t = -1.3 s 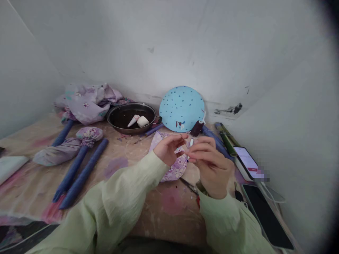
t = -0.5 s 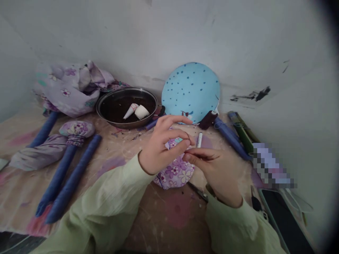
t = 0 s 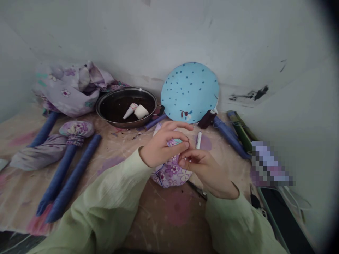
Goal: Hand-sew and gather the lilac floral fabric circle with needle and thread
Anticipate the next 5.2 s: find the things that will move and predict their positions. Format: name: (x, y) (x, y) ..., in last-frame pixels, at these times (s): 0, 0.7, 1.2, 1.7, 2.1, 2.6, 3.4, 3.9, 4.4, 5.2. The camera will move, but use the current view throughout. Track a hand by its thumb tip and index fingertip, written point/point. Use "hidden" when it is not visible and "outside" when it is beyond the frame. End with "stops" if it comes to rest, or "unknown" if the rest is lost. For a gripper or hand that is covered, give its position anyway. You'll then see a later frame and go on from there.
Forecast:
sewing needle with dark thread: (185, 153) (193, 152) (191, 151) (202, 150) (204, 152) (199, 148) (200, 150) (199, 152) (201, 151) (203, 154)
left hand: (188, 144)/(190, 150) (190, 156)/(195, 156) (187, 152)/(188, 159) (202, 158)/(202, 155) (207, 160)/(204, 158) (201, 153)/(195, 155) (204, 156)/(194, 155) (194, 156)/(195, 156) (199, 159)/(200, 156) (195, 160)/(194, 161)
right hand: (176, 163)/(179, 163) (194, 156)/(193, 159) (191, 156)/(191, 159) (204, 143)/(202, 149) (204, 147)/(202, 151) (203, 151)/(201, 149) (199, 154)/(200, 155) (200, 155)/(202, 159) (200, 156)/(202, 159) (206, 154)/(207, 156)

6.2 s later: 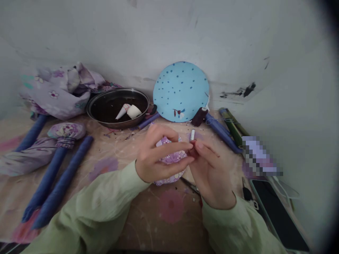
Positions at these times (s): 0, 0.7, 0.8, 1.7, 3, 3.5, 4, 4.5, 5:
sewing needle with dark thread: (193, 145) (190, 146) (189, 148) (189, 147) (192, 151) (193, 151) (183, 146) (187, 148) (185, 149)
left hand: (192, 156)/(195, 147) (186, 150)/(189, 151) (186, 150)/(186, 151) (195, 154)/(190, 157) (194, 158)/(193, 167) (194, 160)/(194, 168) (182, 141)/(186, 146) (187, 144)/(190, 148) (187, 144)/(189, 150)
right hand: (198, 145)/(197, 144) (195, 145)/(196, 145) (195, 145)/(196, 146) (192, 147)/(193, 147) (203, 141)/(203, 149) (203, 140)/(206, 150) (183, 153)/(182, 150) (184, 151)/(187, 152) (183, 155)/(185, 159)

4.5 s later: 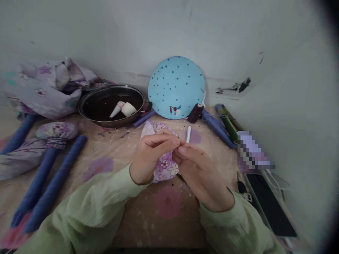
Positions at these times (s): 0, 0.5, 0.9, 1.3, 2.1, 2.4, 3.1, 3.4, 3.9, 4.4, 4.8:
sewing needle with dark thread: (180, 144) (178, 145) (176, 143) (177, 143) (188, 139) (181, 142) (179, 145) (181, 144) (183, 142) (191, 138) (183, 143)
left hand: (180, 141)/(183, 144) (180, 141)/(182, 147) (173, 140)/(178, 146) (176, 142)/(177, 148) (182, 143)/(177, 149) (177, 137)/(172, 149) (177, 148)/(182, 147) (179, 150)/(185, 146) (183, 149)/(184, 147) (179, 147)/(180, 149) (181, 147)/(181, 149)
right hand: (177, 148)/(180, 149) (176, 152)/(178, 155) (183, 147)/(178, 132) (178, 148)/(177, 148) (194, 137)/(195, 139) (181, 145)/(181, 148) (178, 147)/(179, 143) (179, 145)/(182, 144) (186, 142)/(187, 144) (200, 134)/(200, 132) (188, 144)/(188, 141)

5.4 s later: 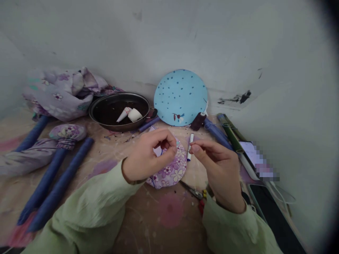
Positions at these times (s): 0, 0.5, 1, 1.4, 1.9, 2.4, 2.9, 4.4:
sewing needle with dark thread: (186, 147) (175, 156) (174, 156) (175, 149) (181, 148) (182, 145) (186, 145) (188, 148)
left hand: (174, 148)/(173, 154) (173, 151)/(172, 155) (173, 148)/(172, 152) (174, 141)/(175, 140) (181, 151)/(180, 152) (181, 147)/(181, 149) (186, 150)/(183, 151) (186, 154)/(187, 151)
right hand: (192, 148)/(191, 146) (177, 161)/(173, 165) (173, 162)/(172, 167) (174, 158)/(175, 163) (179, 153)/(179, 155) (185, 149)/(185, 150) (187, 148)/(187, 145) (188, 152)/(188, 150)

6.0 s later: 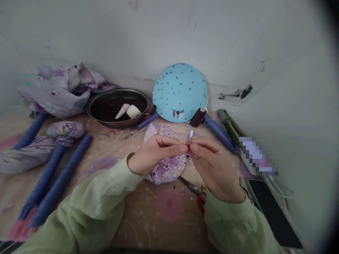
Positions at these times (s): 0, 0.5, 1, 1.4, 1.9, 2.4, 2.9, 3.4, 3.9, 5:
sewing needle with dark thread: (189, 144) (189, 145) (190, 146) (191, 146) (192, 145) (195, 146) (198, 147) (202, 147) (199, 148) (207, 171)
left hand: (192, 150)/(185, 157) (191, 150)/(184, 156) (190, 154)/(183, 161) (192, 156)/(184, 163) (193, 159)/(184, 166) (192, 159)/(185, 167) (198, 163)/(191, 167) (192, 160)/(193, 162) (193, 163)/(188, 165) (179, 203)/(185, 213)
right hand: (190, 146)/(193, 143) (192, 146)/(194, 145) (197, 143)/(199, 141) (198, 142)/(200, 140) (201, 140)/(203, 143) (205, 136)/(207, 139) (209, 134)/(212, 144) (216, 134)/(217, 140) (213, 134)/(213, 142) (223, 133)/(229, 134)

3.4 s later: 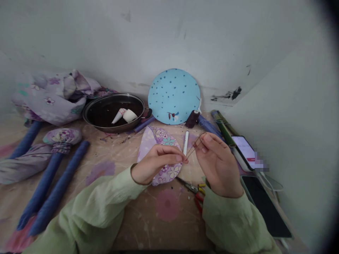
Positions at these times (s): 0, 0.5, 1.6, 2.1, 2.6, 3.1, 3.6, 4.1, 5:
sewing needle with dark thread: (193, 148) (191, 149) (200, 170) (204, 153) (196, 143) (195, 144) (190, 147) (190, 148) (191, 157)
left hand: (185, 160)/(185, 162) (186, 163)/(181, 165) (174, 200)/(179, 209) (186, 188)/(189, 190) (183, 181)/(184, 183) (182, 180)/(183, 181) (183, 179)/(184, 182) (183, 179)/(184, 181) (166, 185)/(166, 184)
right hand: (204, 136)/(206, 141) (202, 135)/(203, 142) (215, 134)/(221, 134) (218, 118)/(217, 118) (199, 113)/(202, 109) (199, 112)/(201, 108) unknown

